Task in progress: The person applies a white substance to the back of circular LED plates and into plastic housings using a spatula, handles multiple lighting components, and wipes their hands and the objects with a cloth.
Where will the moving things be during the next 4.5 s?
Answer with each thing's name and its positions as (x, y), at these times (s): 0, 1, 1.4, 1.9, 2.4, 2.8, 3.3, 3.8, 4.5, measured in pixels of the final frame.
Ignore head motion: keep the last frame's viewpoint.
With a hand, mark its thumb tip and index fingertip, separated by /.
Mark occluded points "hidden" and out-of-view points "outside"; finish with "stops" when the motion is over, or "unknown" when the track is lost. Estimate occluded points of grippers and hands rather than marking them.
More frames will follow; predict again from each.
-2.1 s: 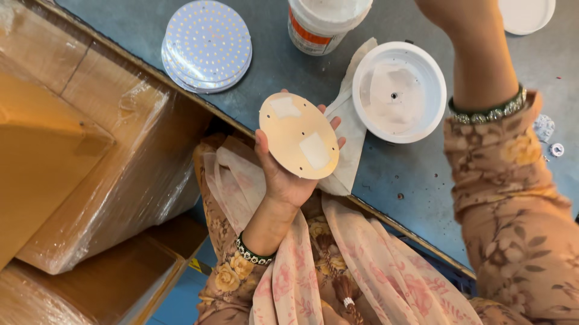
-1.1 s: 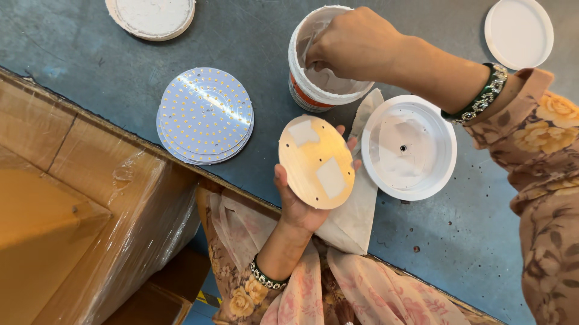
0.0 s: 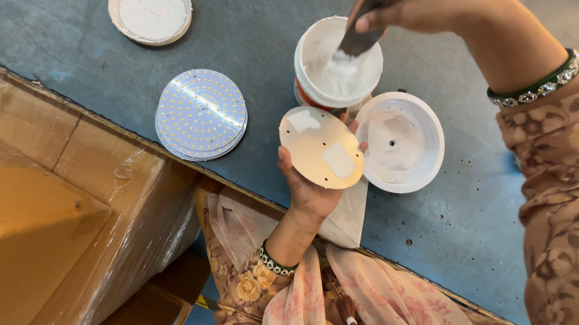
round LED plate: (321, 147) (324, 153) (316, 152) (309, 177) (312, 185) (308, 182) (313, 182) (307, 176) (310, 176)
flat metal spatula: (356, 38) (328, 138) (318, 176) (337, 159) (338, 155) (324, 183) (347, 148) (333, 162) (316, 179)
left hand: (275, 149)/(326, 110) (277, 160)/(311, 106) (285, 177)/(294, 100) (290, 225)/(293, 111) (307, 245)/(295, 120) (312, 239)/(289, 126) (327, 248)/(291, 129) (328, 227)/(286, 126) (297, 216)/(300, 126)
right hand: (361, 27)/(352, 25) (336, 149)/(326, 135) (334, 197)/(322, 185) (347, 162)/(340, 157) (345, 149)/(346, 142) (339, 177)/(339, 166) (345, 141)/(343, 137) (331, 163)/(329, 154) (329, 194)/(332, 185)

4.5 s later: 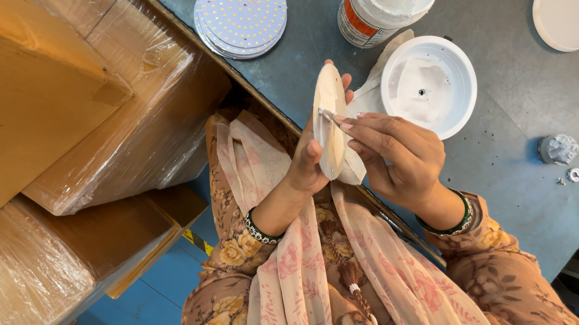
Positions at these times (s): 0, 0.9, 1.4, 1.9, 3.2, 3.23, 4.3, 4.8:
round LED plate: (329, 121) (333, 119) (336, 123) (322, 117) (331, 134) (332, 135) (315, 112) (327, 122)
flat metal spatula: (337, 118) (333, 147) (349, 157) (372, 157) (356, 118) (356, 119) (370, 141) (354, 138)
left hand: (309, 147)/(330, 75) (285, 114)/(348, 92) (284, 109)/(350, 93) (276, 113)/(325, 78) (287, 138)/(343, 89) (286, 138)/(343, 88) (282, 118)/(308, 69) (292, 132)/(327, 70)
right hand: (345, 139)/(352, 125) (362, 152)/(349, 156) (369, 167)/(366, 164) (390, 158)/(385, 159) (374, 128)/(369, 130) (372, 132)/(370, 133) (389, 144)/(379, 141) (381, 140)/(371, 138)

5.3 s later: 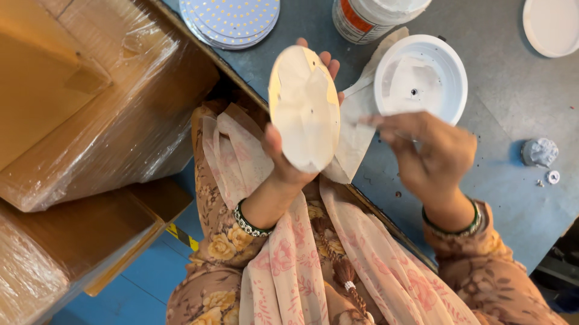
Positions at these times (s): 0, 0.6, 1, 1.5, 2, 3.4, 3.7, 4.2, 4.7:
round LED plate: (304, 108) (324, 127) (309, 109) (336, 120) (325, 115) (396, 82) (405, 109) (385, 102) (402, 26)
flat metal spatula: (364, 122) (360, 107) (462, 90) (408, 129) (396, 124) (490, 135) (499, 163) (482, 160) (484, 178)
white round plastic housing: (421, 86) (421, 86) (421, 86) (421, 86) (421, 86) (421, 86) (421, 86) (400, 101) (428, 20)
left hand: (268, 133)/(298, 50) (324, 193)/(312, 67) (252, 108)/(326, 58) (279, 97)/(353, 75) (264, 103)/(341, 66) (405, 137)/(409, 46) (411, 152)/(454, 80) (360, 151)/(377, 132) (310, 85)/(336, 79)
right hand: (394, 126)/(388, 127) (356, 103)/(356, 96) (477, 83)/(468, 82) (418, 129)/(412, 121) (409, 124)/(408, 115) (513, 141)/(503, 132) (520, 173)/(513, 165) (487, 172)/(484, 171) (500, 178)/(500, 176)

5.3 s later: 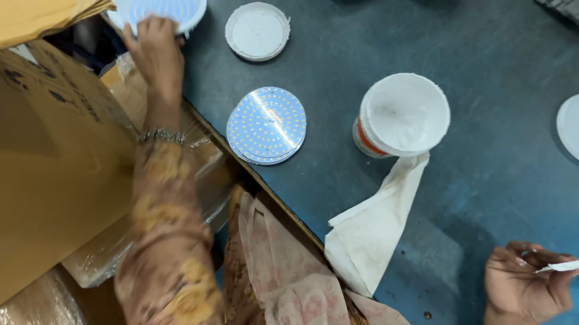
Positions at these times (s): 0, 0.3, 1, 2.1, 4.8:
flat metal spatula: (559, 267) (576, 278) (507, 262) (493, 289) (482, 274)
off-white cloth: (375, 226) (375, 226) (421, 211) (430, 219) (407, 207)
left hand: (175, 26)/(174, 13) (239, 51)/(217, 26) (413, 204)/(413, 192) (428, 220)/(428, 196) unknown
right hand: (565, 276)/(558, 276) (558, 276)/(563, 275) (531, 262)/(513, 261) (507, 262)/(503, 282) (502, 278)/(494, 270)

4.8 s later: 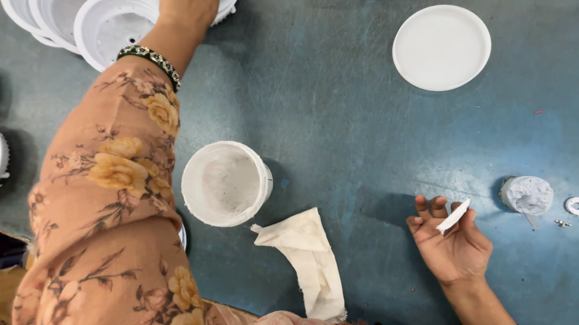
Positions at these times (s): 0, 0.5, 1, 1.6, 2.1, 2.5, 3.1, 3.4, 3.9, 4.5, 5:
flat metal spatula: (454, 218) (430, 178) (438, 158) (403, 171) (382, 175) (375, 187) (380, 204) (395, 192) (403, 239) (419, 185) (436, 154)
white round plastic housing: hidden (246, 5) (350, 29) (360, 194) (367, 204) (373, 211) (373, 213) (371, 212) (366, 211) (369, 208) (351, 213)
off-white cloth: (308, 257) (308, 257) (308, 257) (308, 257) (308, 257) (308, 257) (308, 257) (308, 257) (308, 257) (308, 257) (291, 246)
right hand: (473, 210)/(461, 208) (451, 173)/(442, 169) (462, 151)/(451, 151) (426, 168)/(413, 161) (390, 188)/(386, 179) (377, 201)/(370, 193) (393, 220)/(381, 213) (402, 213)/(390, 201) (414, 246)/(406, 239) (427, 192)/(421, 183) (455, 153)/(445, 148)

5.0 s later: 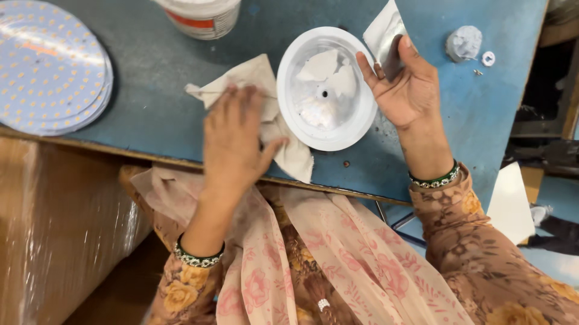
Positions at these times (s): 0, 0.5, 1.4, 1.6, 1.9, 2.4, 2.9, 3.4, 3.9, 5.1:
flat metal spatula: (387, 41) (262, 81) (253, 84) (265, 82) (299, 87) (319, 92) (326, 116) (338, 96) (351, 59) (352, 78)
off-white cloth: (258, 108) (269, 151) (184, 148) (144, 150) (234, 157) (204, 140) (225, 111) (185, 93) stops
left hand: (274, 123)/(259, 93) (263, 136)/(254, 121) (184, 128)/(163, 116) (139, 145)/(110, 129) (231, 131)/(241, 123) (211, 124)/(211, 103) (228, 87)/(223, 78) (289, 49)/(267, 23) (296, 78)/(292, 50) (300, 85)/(297, 58)
right hand: (405, 38)/(396, 34) (299, 95)/(273, 85) (278, 90)/(263, 78) (286, 83)/(276, 80) (312, 86)/(302, 86) (325, 95)/(319, 93) (355, 104)/(346, 99) (352, 103)/(344, 97) (359, 64)/(357, 57) (365, 84)/(360, 79)

